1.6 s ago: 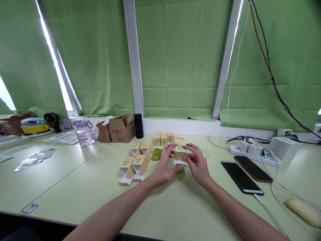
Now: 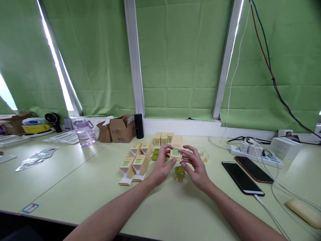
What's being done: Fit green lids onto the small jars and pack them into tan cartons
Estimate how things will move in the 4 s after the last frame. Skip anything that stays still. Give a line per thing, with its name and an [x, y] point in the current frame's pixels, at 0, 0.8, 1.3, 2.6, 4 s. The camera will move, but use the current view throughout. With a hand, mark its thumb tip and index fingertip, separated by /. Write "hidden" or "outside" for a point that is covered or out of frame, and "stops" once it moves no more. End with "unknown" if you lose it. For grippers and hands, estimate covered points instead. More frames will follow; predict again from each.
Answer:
tan carton with green label: [176, 151] [177, 151] [177, 151] [178, 145] [170, 155]
right hand: [183, 162]/[180, 151] [183, 160]/[180, 151] [183, 159]/[180, 152] [182, 161]/[179, 150] [184, 171]/[181, 164]

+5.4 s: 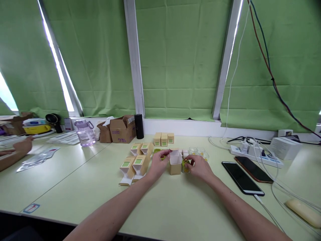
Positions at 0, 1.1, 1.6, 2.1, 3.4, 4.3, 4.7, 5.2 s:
tan carton with green label: [176, 165] [177, 166] [179, 171] stops
small clear jar with green lid: [187, 165] [189, 152] [180, 154] [181, 154] [179, 164] [179, 167] stops
left hand: [170, 155]/[172, 152] [168, 162]/[173, 153] [170, 165]/[179, 159] [169, 165]/[178, 156] stops
right hand: [187, 164]/[184, 162] [190, 154]/[190, 149] [183, 157]/[183, 148] [184, 157]/[183, 150] [182, 167]/[180, 164] [180, 163]/[180, 166] [181, 163]/[179, 166] [185, 159]/[183, 161]

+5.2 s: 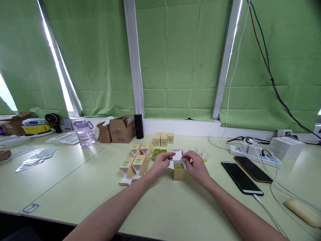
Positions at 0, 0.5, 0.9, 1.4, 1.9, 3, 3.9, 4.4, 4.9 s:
left hand: [169, 165]/[176, 155] [168, 164]/[176, 155] [169, 163]/[176, 155] [175, 161]/[176, 155] [179, 162]/[176, 156] stops
right hand: [185, 158]/[183, 161] [188, 158]/[185, 157] [189, 157]/[186, 156] [190, 159]/[187, 154] [189, 161]/[187, 153] [183, 162]/[184, 154] stops

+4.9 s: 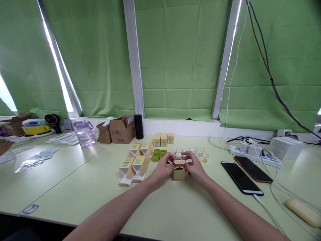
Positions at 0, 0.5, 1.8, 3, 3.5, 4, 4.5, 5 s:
left hand: [178, 163]/[175, 162] [178, 164]/[175, 162] [177, 164]/[176, 160] [176, 166]/[176, 159] [174, 160]/[173, 158] [172, 161]/[174, 155] stops
right hand: [182, 164]/[182, 156] [184, 163]/[183, 161] [183, 170]/[182, 169] [186, 168]/[184, 162] [188, 168]/[183, 162] [186, 170]/[184, 167] [189, 167]/[183, 163] [189, 170]/[186, 167]

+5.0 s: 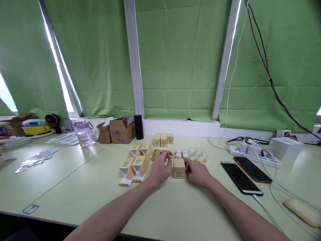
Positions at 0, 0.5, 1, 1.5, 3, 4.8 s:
tan carton with green label: [179, 169] [180, 168] [177, 149] [175, 141] hidden [170, 141]
left hand: [171, 160]/[173, 156] [181, 171]/[184, 156] [175, 150]/[180, 140] [173, 142]/[176, 134] [176, 150]/[176, 144] unknown

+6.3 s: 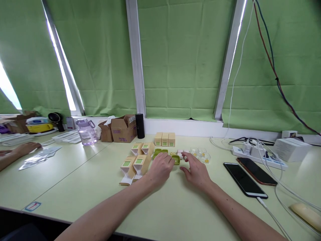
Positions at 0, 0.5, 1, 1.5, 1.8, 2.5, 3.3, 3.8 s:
left hand: [168, 163]/[170, 167] [174, 164]/[177, 159] [174, 162]/[179, 155] [173, 161]/[178, 153] [174, 160]/[176, 153] [174, 158]/[175, 157] [172, 159]/[175, 160] [177, 167]/[180, 153]

